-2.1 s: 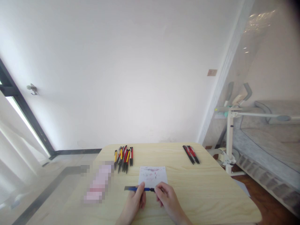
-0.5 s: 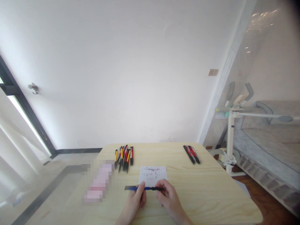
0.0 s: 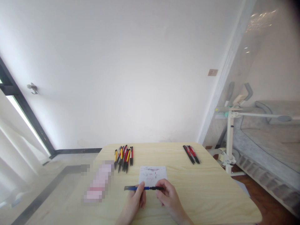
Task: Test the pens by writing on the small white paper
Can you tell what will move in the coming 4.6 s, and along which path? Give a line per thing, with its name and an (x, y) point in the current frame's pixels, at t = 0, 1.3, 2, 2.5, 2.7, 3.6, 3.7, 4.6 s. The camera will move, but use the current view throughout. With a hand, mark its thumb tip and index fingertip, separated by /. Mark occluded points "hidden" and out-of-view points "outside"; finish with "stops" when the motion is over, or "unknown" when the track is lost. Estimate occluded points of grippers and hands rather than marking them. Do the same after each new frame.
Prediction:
black pen grip section: (158, 188) (159, 185) (157, 180) stops
left hand: (143, 182)/(142, 203) (144, 179)/(145, 195) (144, 180)/(147, 193) stops
right hand: (156, 192)/(157, 189) (156, 188)/(158, 185) (154, 183)/(154, 181) stops

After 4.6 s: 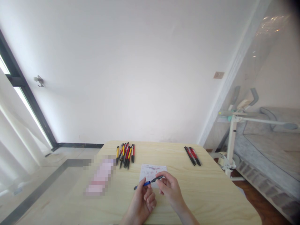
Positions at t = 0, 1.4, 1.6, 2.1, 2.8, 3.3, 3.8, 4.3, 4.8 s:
black pen grip section: (158, 178) (161, 178) (161, 178) (162, 177) (163, 177) (164, 176) (165, 176) (166, 175) (168, 175)
right hand: (157, 180)/(156, 178) (160, 179)/(159, 177) (160, 180)/(159, 177) (161, 179)/(161, 177) (163, 178)/(162, 176) (164, 178)/(163, 176) (165, 177)/(164, 176) (166, 177)/(165, 175) (168, 176)/(167, 175)

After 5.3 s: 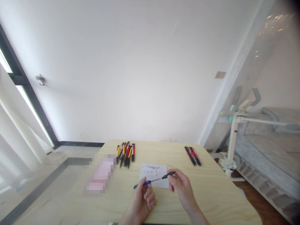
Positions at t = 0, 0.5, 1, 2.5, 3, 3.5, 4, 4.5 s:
right hand: (169, 176)/(168, 174) (172, 175)/(174, 173) (171, 173)/(175, 174) (167, 173)/(165, 173) (166, 173)/(166, 173) (166, 173)/(165, 174) stops

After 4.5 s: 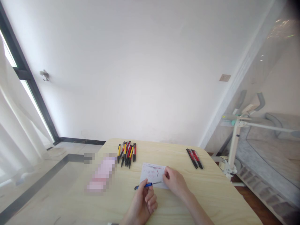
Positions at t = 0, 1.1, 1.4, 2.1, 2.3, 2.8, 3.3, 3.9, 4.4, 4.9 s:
right hand: (166, 175)/(166, 177) (170, 171)/(169, 175) (168, 169)/(166, 172) (164, 187)/(161, 186) (164, 186)/(162, 187) (163, 186)/(163, 190) (164, 186)/(163, 190) (164, 186)/(164, 189) (163, 187)/(163, 191) (162, 188)/(164, 192)

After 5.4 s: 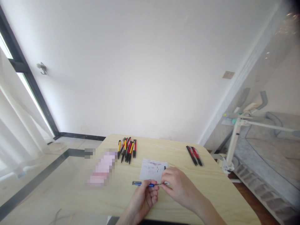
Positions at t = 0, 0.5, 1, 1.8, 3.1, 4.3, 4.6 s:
right hand: (163, 184)/(164, 189) (164, 184)/(164, 188) (164, 184)/(164, 188) (164, 183)/(164, 187) (168, 182)/(168, 186) (175, 173)/(172, 175) (177, 173)/(173, 173)

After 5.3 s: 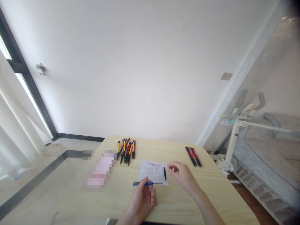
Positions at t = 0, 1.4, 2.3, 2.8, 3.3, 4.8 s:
right hand: (170, 169)/(167, 170) (161, 168)/(161, 170) (161, 171)/(160, 172) (162, 172)/(162, 174) (161, 170)/(162, 171) (161, 176)/(159, 173)

